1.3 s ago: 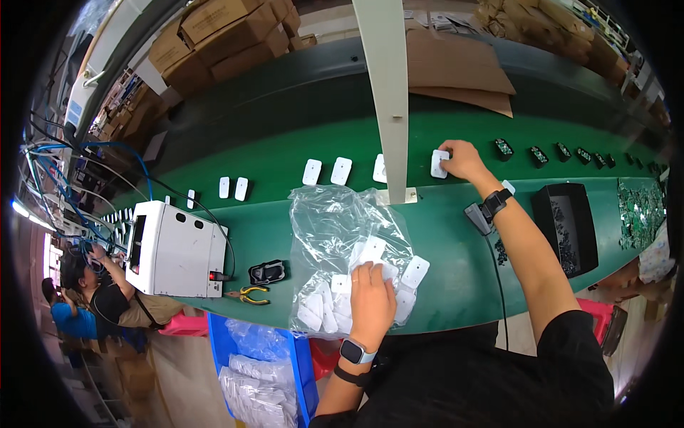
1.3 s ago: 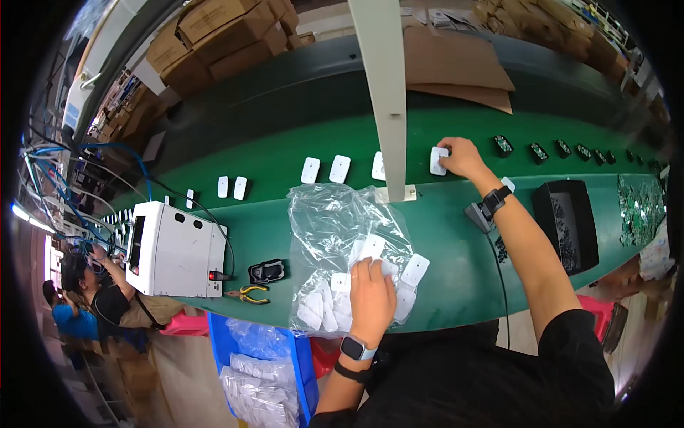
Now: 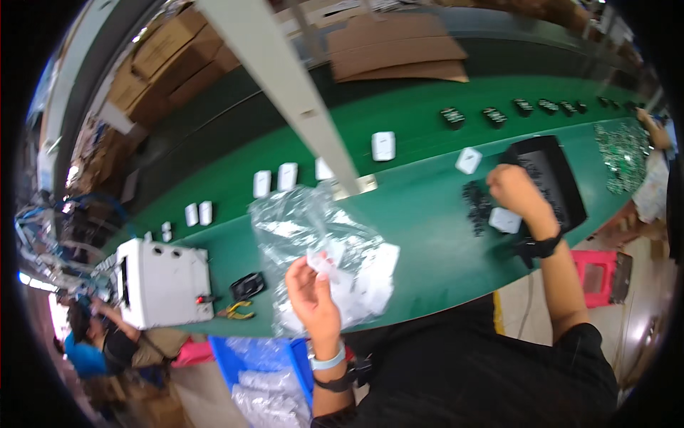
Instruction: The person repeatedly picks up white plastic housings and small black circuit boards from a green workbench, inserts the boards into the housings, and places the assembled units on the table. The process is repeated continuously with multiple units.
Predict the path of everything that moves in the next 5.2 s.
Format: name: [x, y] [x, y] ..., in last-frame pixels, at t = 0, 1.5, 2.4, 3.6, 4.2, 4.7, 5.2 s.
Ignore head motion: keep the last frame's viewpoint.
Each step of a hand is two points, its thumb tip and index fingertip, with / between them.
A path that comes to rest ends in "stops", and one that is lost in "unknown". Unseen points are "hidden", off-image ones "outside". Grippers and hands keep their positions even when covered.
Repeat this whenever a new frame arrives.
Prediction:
white plastic cover: [322, 264] [401, 314] [412, 305] [416, 298] [412, 281] [401, 279] [351, 275]
black case with circuit board: [452, 117] [452, 117] [452, 117] [452, 117] [452, 117] [452, 117] [415, 120]
left hand: [319, 274]/[305, 257] [404, 338]/[390, 292] [412, 316]/[419, 289] [414, 306]/[415, 287] [411, 285]/[409, 269] [402, 281]/[409, 276] [347, 278]/[356, 269]
right hand: [497, 187]/[494, 184] [423, 323]/[435, 318] [427, 307]/[428, 288] [425, 302]/[425, 290] [424, 281]/[424, 263] [415, 274]/[413, 251] [417, 127]/[415, 115]

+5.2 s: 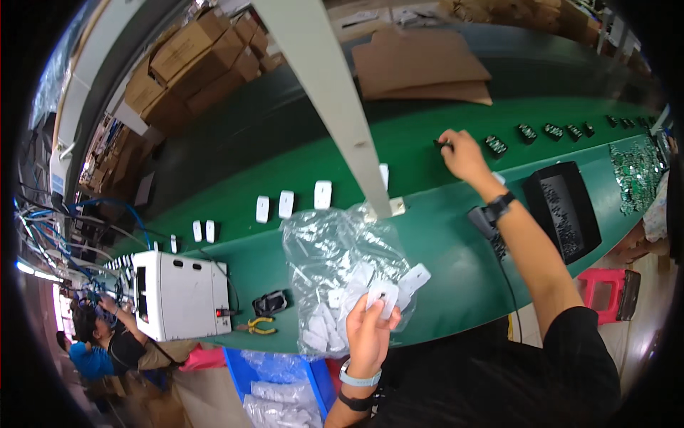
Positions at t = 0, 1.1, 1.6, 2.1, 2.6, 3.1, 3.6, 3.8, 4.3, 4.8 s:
white plastic cover: [382, 297] [459, 308] [451, 295] [438, 185] [421, 164] [414, 172] stops
black case with circuit board: [442, 144] [473, 308] [470, 284] hidden hidden hidden hidden hidden hidden hidden
white plastic cover: hidden [413, 277] [413, 277] [413, 277] [413, 277] [416, 274] [427, 298] [426, 302] [454, 304] [453, 304]
left hand: [378, 301]/[386, 292] [446, 323]/[450, 300] [447, 313]/[440, 291] [414, 299]/[402, 281] [394, 305]/[383, 287] [414, 289]/[408, 269] [423, 306]/[419, 280] [418, 309]/[420, 281] [439, 315]/[450, 285] [434, 302]/[452, 297]
right hand: [443, 151]/[441, 139] [472, 313]/[476, 292] [465, 305]/[470, 283] [438, 185]/[437, 172] [423, 165]/[422, 149] [510, 215]/[511, 205] [493, 226]/[496, 226] [492, 227]/[495, 226] [463, 302]/[464, 296] [460, 302]/[455, 286]

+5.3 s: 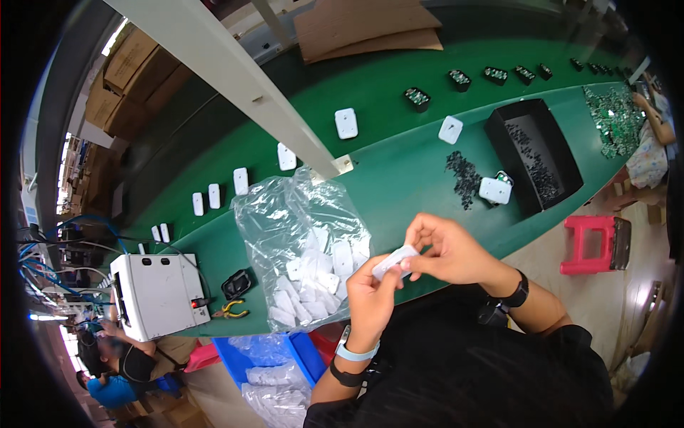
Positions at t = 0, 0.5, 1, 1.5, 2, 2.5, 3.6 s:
white plastic cover: [394, 262] [357, 268] [380, 251] [411, 257] [416, 262] [409, 265] [367, 174]
black case with circuit board: [417, 98] [413, 99] [419, 253] [430, 261] [431, 263] [426, 263] hidden
left hand: [397, 265]/[401, 259] [358, 267]/[365, 261] [363, 262]/[385, 246] [404, 276]/[411, 250] [418, 285]/[420, 257] [420, 290]/[414, 263] [369, 251]/[352, 234]
right hand: [403, 264]/[407, 250] [416, 110]/[414, 98] [438, 256]/[435, 226] [435, 259]/[439, 238] [431, 262]/[434, 241] [431, 271]/[434, 247] [379, 174]/[372, 152]

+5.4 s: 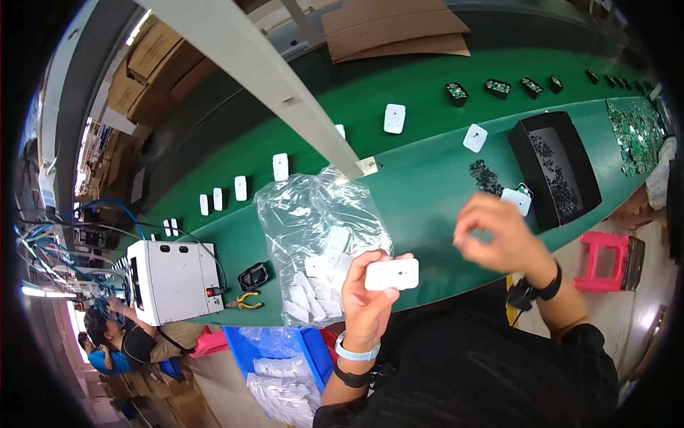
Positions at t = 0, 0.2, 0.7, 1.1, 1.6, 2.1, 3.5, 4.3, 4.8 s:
white plastic cover: [392, 275] [424, 258] [432, 257] [431, 265] [417, 275] [378, 261] [426, 264] [412, 195] [412, 106]
black case with circuit board: [456, 94] [456, 94] [456, 94] [456, 94] [456, 94] [452, 91] [437, 266] hidden hidden
left hand: [394, 286]/[383, 256] [398, 257]/[416, 249] [408, 264]/[425, 250] [406, 265]/[420, 254] [408, 275]/[415, 268] [373, 262]/[380, 254] [415, 273]/[426, 256] [411, 256]/[389, 235] [377, 268]/[369, 251]
right hand: [464, 236]/[468, 230] [439, 268]/[445, 264] [441, 259]/[451, 256] [438, 266]/[446, 258] [425, 277]/[426, 265] [451, 103]/[454, 88] [437, 267]/[441, 247] [430, 197]/[433, 172] [428, 103]/[432, 88]

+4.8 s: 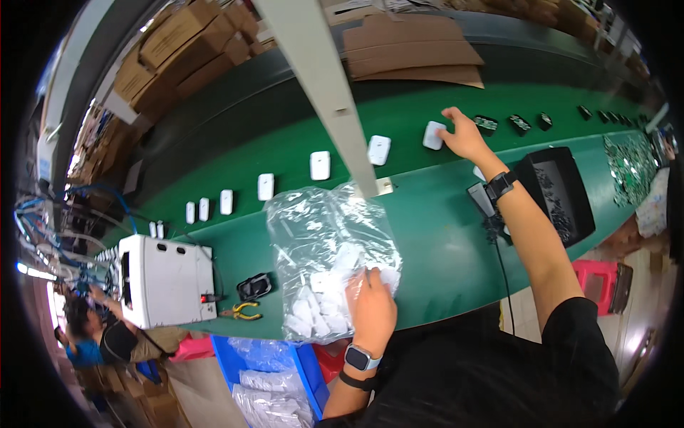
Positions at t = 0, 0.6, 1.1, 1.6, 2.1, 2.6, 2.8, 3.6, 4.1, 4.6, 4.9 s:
white plastic cover: hidden hidden [397, 287] [410, 291] [427, 288] [433, 285] [438, 283] [442, 288] [444, 285] [405, 284] [393, 279]
black case with circuit board: [485, 124] [485, 124] [485, 124] [485, 124] [485, 124] [485, 124] [485, 124] [485, 124] [485, 124] [485, 124] [457, 124]
left hand: [383, 287]/[376, 271] [384, 281]/[386, 262] [394, 289]/[391, 277] [410, 292]/[406, 276] [434, 300]/[423, 269] [444, 293]/[434, 263] [446, 292]/[436, 261] [438, 291]/[426, 261] [435, 290]/[431, 268] [399, 284]/[404, 277] [389, 282]/[396, 270]
right hand: [439, 132]/[444, 117] [497, 220]/[497, 218] [489, 215]/[488, 213] [490, 214]/[490, 212] [468, 268]/[468, 263] [444, 281]/[448, 274] [444, 279]/[450, 273] [448, 277]/[445, 258] [442, 281]/[439, 267] [453, 156]/[458, 139] [462, 133]/[456, 119]

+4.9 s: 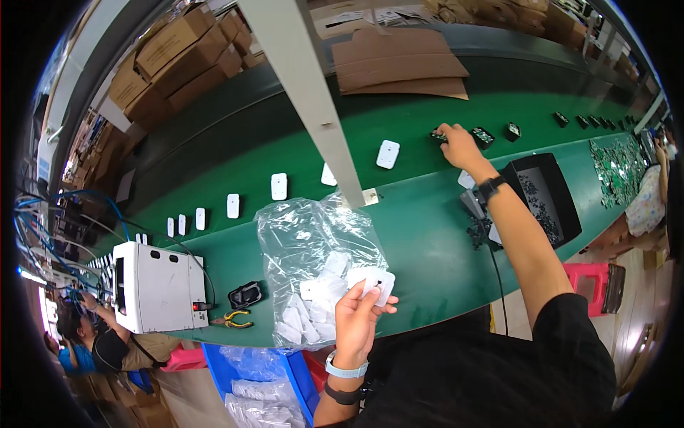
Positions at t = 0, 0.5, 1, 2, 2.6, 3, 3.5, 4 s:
white plastic cover: [377, 286] [410, 272] [426, 281] [409, 268] [414, 160] stops
black case with circuit board: [439, 136] [443, 275] [441, 283] [419, 255] hidden hidden hidden hidden
left hand: [374, 290]/[381, 278] [394, 282]/[407, 264] [413, 301]/[416, 277] [416, 285]/[399, 266] [366, 291]/[366, 269] [374, 289]/[378, 273] [390, 290]/[382, 276] [388, 295]/[381, 286]
right hand: [445, 145]/[438, 131] [454, 293]/[452, 268] [444, 292]/[443, 268] [415, 271]/[422, 251] [424, 146]/[426, 133] [481, 211]/[480, 211] [477, 221]/[474, 219] [488, 224]/[485, 220]

